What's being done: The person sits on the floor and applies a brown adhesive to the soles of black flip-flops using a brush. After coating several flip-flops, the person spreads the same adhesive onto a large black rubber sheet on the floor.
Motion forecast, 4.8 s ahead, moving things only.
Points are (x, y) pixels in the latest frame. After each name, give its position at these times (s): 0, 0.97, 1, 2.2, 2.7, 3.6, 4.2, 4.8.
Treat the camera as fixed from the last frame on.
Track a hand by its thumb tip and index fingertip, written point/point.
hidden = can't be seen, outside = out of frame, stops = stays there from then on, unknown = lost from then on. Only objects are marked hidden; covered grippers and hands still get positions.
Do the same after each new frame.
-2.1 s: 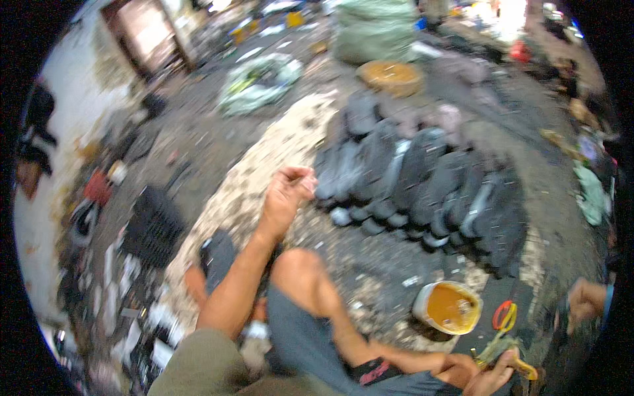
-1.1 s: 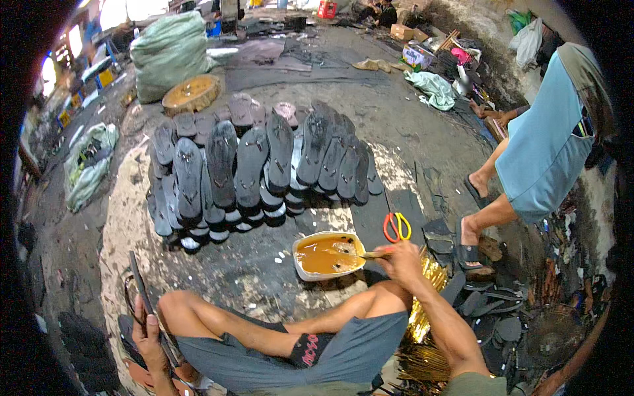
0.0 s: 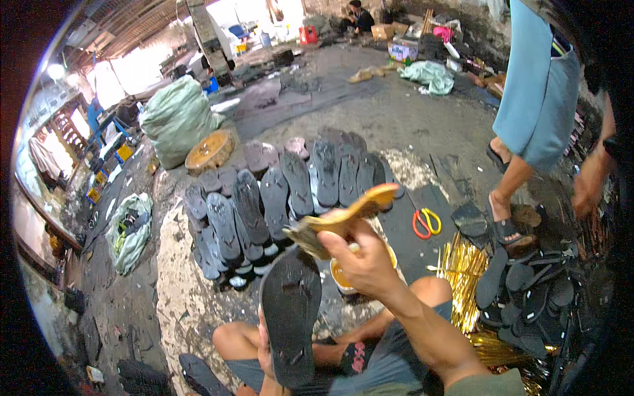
wooden-handled glue brush: (339, 220) (359, 288) (376, 273) hidden (367, 259) (287, 304) (315, 238) (301, 309)
black flip-flop: (291, 315) (291, 298) (293, 301) hidden hidden hidden hidden hidden
black flip-flop: (201, 376) (201, 376) (201, 376) (196, 376) (207, 348) (278, 309) (288, 319) (295, 279)
left hand: (255, 323)/(262, 298) (276, 306)/(301, 298) (282, 309)/(305, 301) (198, 360)/(184, 364) (228, 372)/(202, 359) (250, 321)/(259, 298) (256, 331)/(257, 307) (261, 293)/(268, 272)
right hand: (323, 244)/(324, 239) (337, 321)/(336, 307) (354, 302)/(355, 287) (399, 247)/(407, 251) (364, 266)/(368, 258) (275, 310)/(272, 297) (293, 264)/(296, 252) (284, 312)/(282, 295)

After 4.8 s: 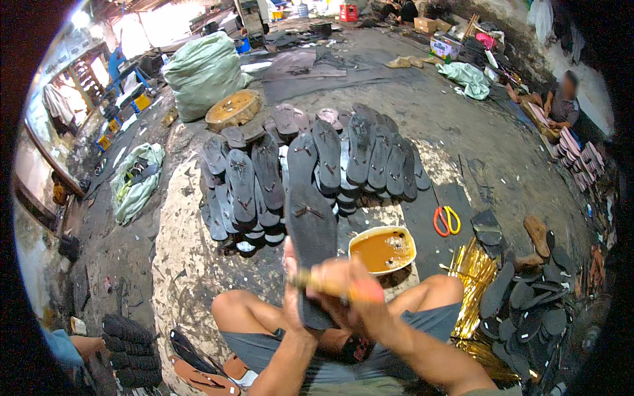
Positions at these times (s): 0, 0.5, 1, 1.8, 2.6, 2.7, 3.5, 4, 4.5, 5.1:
wooden-handled glue brush: (335, 286) (333, 298) (395, 216) (456, 247) (442, 224) (446, 224) (464, 210) (364, 243) (389, 202) (340, 282)
black flip-flop: (312, 252) (286, 248) (302, 268) (299, 158) stops
black flip-flop: (193, 353) (193, 353) (193, 353) (193, 353) (149, 322) (148, 314) (258, 285) (332, 290) (321, 282) (308, 252)
left hand: (284, 263)/(293, 240) (265, 258)/(272, 237) (279, 278)/(307, 267) (301, 191)/(295, 186) (151, 330)/(153, 329) (153, 329)/(151, 324) (233, 283)/(245, 261) (306, 285)/(324, 265) (291, 278)/(313, 262) (284, 258)/(295, 236)
right hand: (315, 288)/(317, 268) (312, 303)/(314, 285) (378, 224)/(380, 218) (440, 246)/(444, 243) (424, 220)/(428, 217) (414, 227)/(416, 223) (448, 217)/(448, 215) (344, 262)/(349, 243) (365, 223)/(366, 213) (321, 287)/(323, 274)

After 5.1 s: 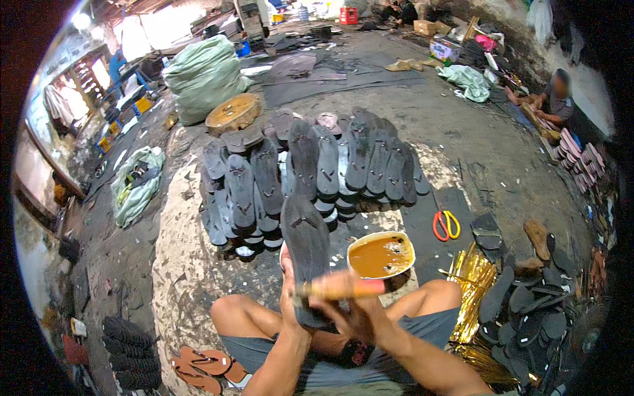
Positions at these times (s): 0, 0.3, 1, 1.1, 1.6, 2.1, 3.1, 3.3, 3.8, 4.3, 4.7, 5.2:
wooden-handled glue brush: (337, 289) (301, 326) (468, 251) (466, 255) (463, 235) (431, 215) (374, 222) (346, 288) (395, 222) (347, 308) (349, 227) (361, 303)
black flip-flop: (307, 257) (287, 256) (327, 186) (333, 160) (332, 154) stops
brown flip-flop with black sole: (205, 360) (205, 360) (205, 360) (205, 360) (205, 360) (191, 355) (314, 289) (313, 280) (302, 291) (284, 260) (313, 273) (311, 261)
left hand: (282, 265)/(293, 242) (264, 256)/(291, 247) (328, 220)/(325, 208) (332, 187)/(325, 179) (166, 313)/(161, 308) (184, 356)/(179, 355) (280, 283)/(303, 265) (290, 284)/(307, 264) (272, 298)/(305, 284) (260, 264)/(293, 251) (291, 271)/(309, 250) (284, 261)/(310, 254)
right hand: (318, 293)/(320, 280) (294, 333)/(290, 319) (453, 252)/(457, 244) (448, 255)/(453, 247) (455, 229)/(456, 227) (422, 212)/(417, 214) (358, 239)/(363, 234) (328, 294)/(331, 281) (375, 230)/(378, 220) (318, 331)/(320, 317) (323, 256)/(326, 241) (336, 322)/(340, 302)

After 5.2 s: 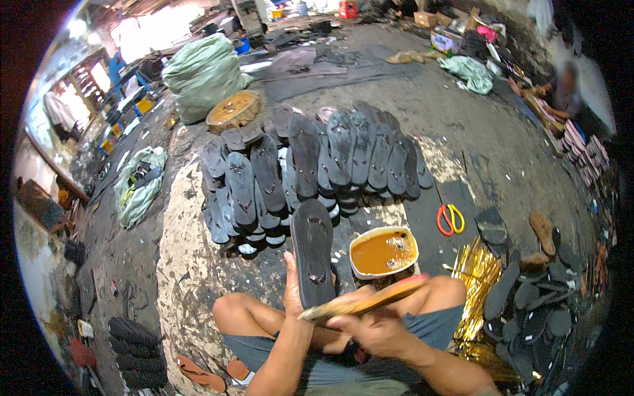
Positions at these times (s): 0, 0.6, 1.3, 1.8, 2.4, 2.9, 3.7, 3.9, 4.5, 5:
wooden-handled glue brush: (362, 302) (457, 255) (458, 231) (425, 208) (434, 242) (342, 274) (360, 230) (342, 298) (319, 295) (443, 262)
brown flip-flop with black sole: (314, 257) (292, 186) (278, 164) stops
brown flip-flop with black sole: (200, 373) (200, 373) (200, 373) (177, 360) (205, 302) (314, 273) (308, 279) (288, 251) (308, 262) (309, 274)
left hand: (285, 259)/(311, 251) (281, 226)/(275, 217) (174, 311)/(170, 308) (190, 366)/(189, 367) (202, 317)/(200, 300) (287, 279)/(300, 256) (282, 283)/(291, 259) (266, 263)/(271, 239) (288, 267)/(314, 253) (300, 298)/(305, 285)
right hand: (336, 321)/(339, 301) (437, 261)/(440, 252) (445, 235)/(447, 232) (418, 210)/(417, 205) (432, 241)/(437, 235) (325, 289)/(324, 278) (340, 249)/(345, 232) (314, 318)/(319, 301) (307, 305)/(313, 292) (423, 265)/(427, 256)

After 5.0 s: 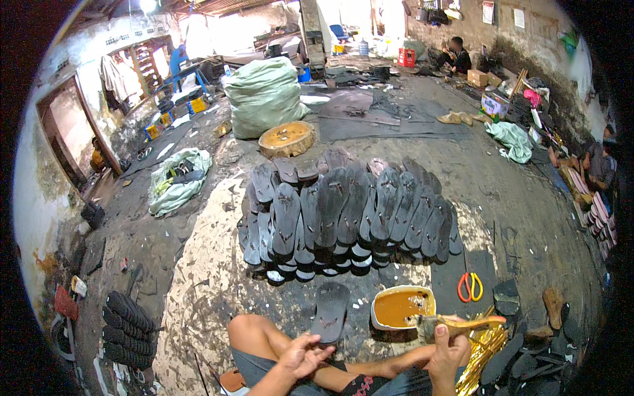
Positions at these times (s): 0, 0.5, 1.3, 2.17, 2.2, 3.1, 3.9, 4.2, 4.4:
wooden-handled glue brush: (458, 326) (478, 328) (458, 276) (437, 308) (445, 306) (410, 290) (360, 283) (367, 350) (449, 310)
brown flip-flop with black sole: (330, 313) (297, 205) (293, 214) stops
brown flip-flop with black sole: (233, 381) (236, 378) (241, 373) (244, 317) (253, 316) (354, 330) (349, 313) (332, 301) (331, 316)
left hand: (318, 333)/(324, 323) (291, 242)/(286, 229) (250, 386)/(241, 371) (217, 322)/(235, 312) (225, 317)/(245, 311) (317, 326)/(335, 308) (324, 301)/(346, 290) (307, 299)/(333, 298) (320, 323)/(335, 321)
right hand: (439, 325)/(444, 318) (462, 328)/(461, 328) (446, 283)/(447, 274) (442, 302)/(446, 294) (449, 302)/(454, 294) (402, 284)/(403, 277) (348, 306)/(356, 294) (343, 361)/(349, 348) (427, 316)/(435, 304)

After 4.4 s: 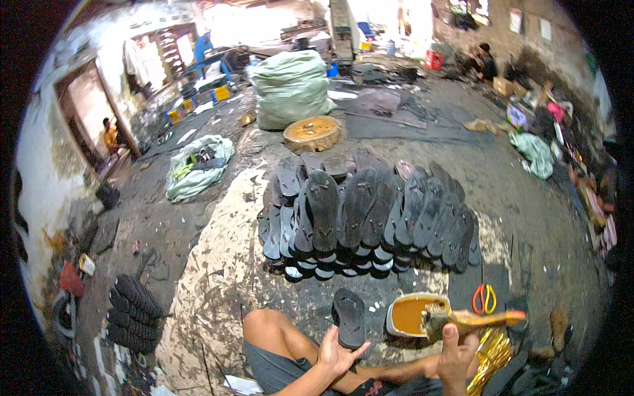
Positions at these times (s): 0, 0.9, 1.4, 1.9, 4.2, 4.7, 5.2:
wooden-handled glue brush: (469, 322) (502, 315) (510, 282) hidden (523, 312) (592, 289) hidden
brown flip-flop with black sole: (349, 318) (286, 205) (286, 205) (286, 205) (286, 205) hidden hidden
thin black strip: (242, 326) (242, 326) (239, 324) (203, 357) hidden hidden hidden
small black rubber sheet: hidden hidden hidden hidden (511, 310) (583, 284) hidden
left hand: (335, 324)/(351, 323) (243, 271)/(236, 261) (249, 336)/(244, 330) (229, 372)/(206, 363) unknown
right hand: (447, 327)/(455, 315) (487, 318)/(490, 316) (486, 290)/(485, 288) (506, 281)/(509, 278) (524, 306)/(520, 313) (593, 288)/(588, 286) unknown

